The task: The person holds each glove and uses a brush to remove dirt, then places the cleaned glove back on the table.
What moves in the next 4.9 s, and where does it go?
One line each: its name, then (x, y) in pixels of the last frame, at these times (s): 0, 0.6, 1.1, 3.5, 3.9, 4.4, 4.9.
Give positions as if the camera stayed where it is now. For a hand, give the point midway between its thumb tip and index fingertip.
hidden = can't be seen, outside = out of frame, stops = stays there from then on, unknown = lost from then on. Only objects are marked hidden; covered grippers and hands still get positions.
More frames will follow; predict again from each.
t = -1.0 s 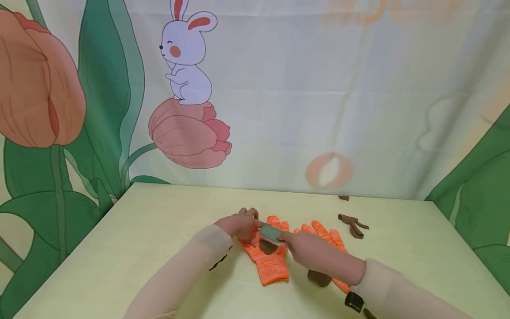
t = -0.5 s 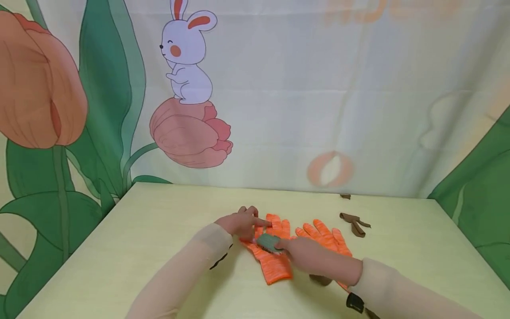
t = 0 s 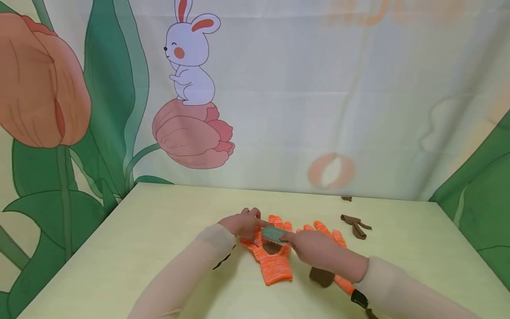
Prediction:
green cleaning brush: (276, 235) (280, 232) (296, 248) hidden (281, 223) (289, 246) (276, 249)
right hand: (277, 236) (282, 233) (293, 248) unknown

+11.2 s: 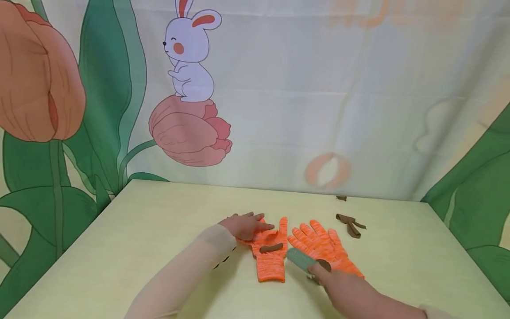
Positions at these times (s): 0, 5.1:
green cleaning brush: (302, 260) (265, 236)
left hand: (258, 224) (240, 251)
right hand: (299, 264) (270, 241)

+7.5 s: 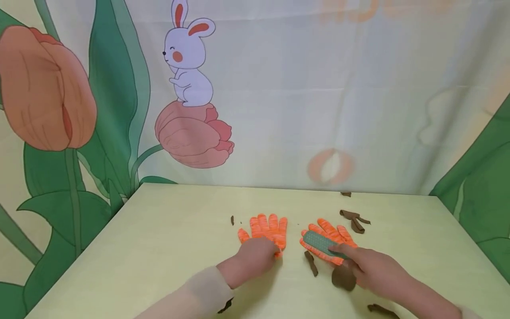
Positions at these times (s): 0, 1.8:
green cleaning brush: (321, 245) (318, 227)
right hand: (321, 248) (316, 227)

